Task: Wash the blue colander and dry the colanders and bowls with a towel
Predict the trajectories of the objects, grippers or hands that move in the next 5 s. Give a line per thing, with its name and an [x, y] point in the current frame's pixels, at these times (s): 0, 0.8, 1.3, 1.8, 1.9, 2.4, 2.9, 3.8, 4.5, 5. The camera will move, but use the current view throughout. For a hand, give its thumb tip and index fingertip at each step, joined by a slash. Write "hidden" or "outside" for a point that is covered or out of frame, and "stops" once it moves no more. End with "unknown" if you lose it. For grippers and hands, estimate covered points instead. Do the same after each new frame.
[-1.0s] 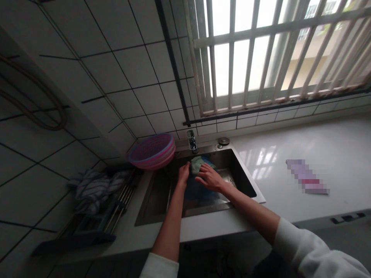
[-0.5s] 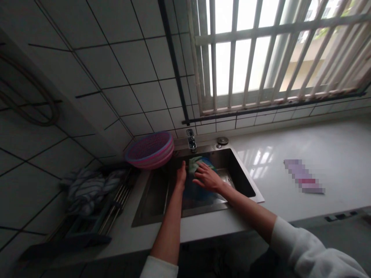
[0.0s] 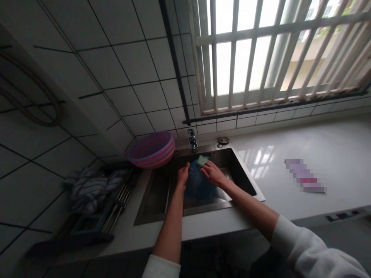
green dishcloth: [203, 161] [196, 168] [205, 164] [207, 166] [208, 165] [209, 167] [192, 171] [201, 168] [204, 166] [206, 163]
left hand: [190, 160]/[191, 170] [182, 166]/[187, 169] [188, 161]/[192, 174] [188, 161]/[191, 175] [190, 161]/[191, 175] [182, 166]/[186, 171] [184, 164]/[188, 175] [182, 168]/[186, 167] [187, 163]/[190, 176] [187, 166]/[191, 175]
right hand: [201, 171]/[201, 174] [195, 180]/[195, 181] [202, 168]/[201, 170] [207, 165]/[206, 168] [207, 166]/[205, 170] [207, 168]/[206, 172] [193, 185]/[197, 185] [205, 168]/[203, 170] [207, 168]/[205, 170] [205, 166]/[204, 167]

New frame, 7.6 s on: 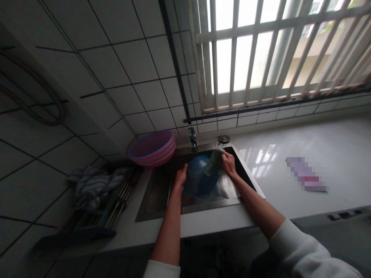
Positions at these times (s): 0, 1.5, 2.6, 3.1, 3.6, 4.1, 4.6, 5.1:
green dishcloth: [214, 161] [203, 160] [198, 163] [193, 172] [196, 168] [200, 163] [204, 162] [200, 164]
left hand: [189, 162]/[190, 171] [190, 164]/[192, 171] [189, 163]/[192, 169] [183, 166]/[186, 170] [189, 164]/[191, 170] [183, 167]/[186, 168] [192, 161]/[192, 174] [194, 162]/[196, 173]
right hand: [221, 155]/[218, 161] [198, 172]/[198, 167] [196, 176]/[198, 173] [190, 191]/[191, 185] [193, 183]/[194, 178] [199, 171]/[197, 172] stops

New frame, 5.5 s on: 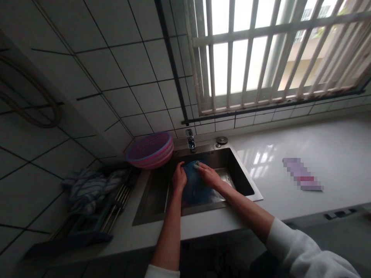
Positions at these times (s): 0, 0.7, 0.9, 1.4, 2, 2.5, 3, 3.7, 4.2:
green dishcloth: [197, 165] [202, 163] [192, 173] [202, 163] [195, 167] [197, 171] [197, 167] [195, 170] [201, 164]
left hand: [183, 168]/[186, 163] [189, 165]/[192, 173] [189, 164]/[191, 172] [187, 166]/[191, 173] [186, 165]/[190, 173] [188, 163]/[190, 173] [180, 169]/[183, 166] [187, 164]/[188, 169] [187, 169]/[190, 169]
right hand: [200, 172]/[194, 170] [202, 170]/[199, 170] [196, 182]/[191, 183] [202, 176]/[197, 173] [196, 178]/[192, 175] [191, 192]/[187, 184] [192, 183]/[190, 173] [190, 195]/[188, 187] [196, 177]/[197, 168]

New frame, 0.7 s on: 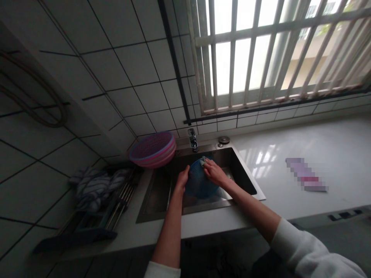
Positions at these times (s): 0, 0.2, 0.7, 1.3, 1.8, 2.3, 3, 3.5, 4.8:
green dishcloth: [203, 162] [193, 172] [204, 162] [197, 166] [199, 170] [198, 167] [197, 169] [203, 163] [196, 168]
left hand: [190, 164]/[194, 172] [191, 164]/[193, 172] [188, 165]/[192, 173] [188, 164]/[192, 172] [190, 162]/[192, 172] [182, 168]/[185, 165] [188, 163]/[190, 168] [189, 168]/[192, 168] [187, 165]/[190, 171]
right hand: [204, 169]/[201, 169] [198, 181]/[193, 182] [203, 175]/[198, 172] [198, 177]/[193, 174] [193, 190]/[189, 183] [194, 182]/[192, 173] [192, 193]/[190, 186] [198, 176]/[198, 167] [193, 187]/[190, 179]

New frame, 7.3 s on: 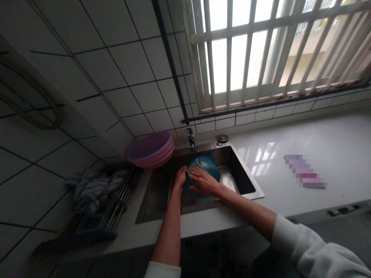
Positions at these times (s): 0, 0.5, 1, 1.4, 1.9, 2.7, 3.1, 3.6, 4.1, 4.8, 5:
green dishcloth: [194, 168] [215, 157] [195, 169] [196, 165] [197, 167] [197, 166] [205, 161] [202, 162] [195, 166] [194, 169] [207, 162]
right hand: [191, 186]/[189, 176] [212, 156]/[211, 161] [191, 195]/[188, 186] [196, 175]/[196, 172] [193, 185]/[193, 175] [192, 181]/[193, 174] [201, 169]/[202, 164] [199, 170]/[199, 167] [193, 182]/[192, 175] [193, 183]/[192, 176] [202, 167]/[202, 164]

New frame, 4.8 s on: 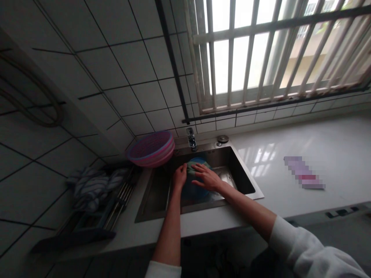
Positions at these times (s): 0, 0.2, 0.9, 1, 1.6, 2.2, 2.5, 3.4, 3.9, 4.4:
blue plastic colander: [198, 178] [200, 179] [201, 176] [201, 177] [200, 180] [199, 180] [201, 178] [199, 177] [195, 173] [192, 170]
green dishcloth: [194, 168] [207, 162] [208, 160] [206, 159] [196, 165] [198, 169] [199, 167] [199, 163] [198, 160] [199, 158]
left hand: [186, 164]/[189, 168] [189, 164]/[191, 170] [190, 164]/[192, 168] [189, 165]/[191, 167] [187, 164]/[189, 173] [184, 166]/[186, 165] [188, 164]/[190, 168] [188, 163]/[190, 169] [174, 165]/[180, 170] [175, 163]/[179, 168]
right hand: [193, 182]/[192, 176] [202, 167]/[202, 164] [205, 163]/[204, 161] [203, 165]/[203, 162] [196, 175]/[194, 171] [189, 199]/[188, 189] [190, 191]/[190, 186] [195, 178]/[193, 173] [193, 179]/[190, 169] [199, 170]/[195, 169]

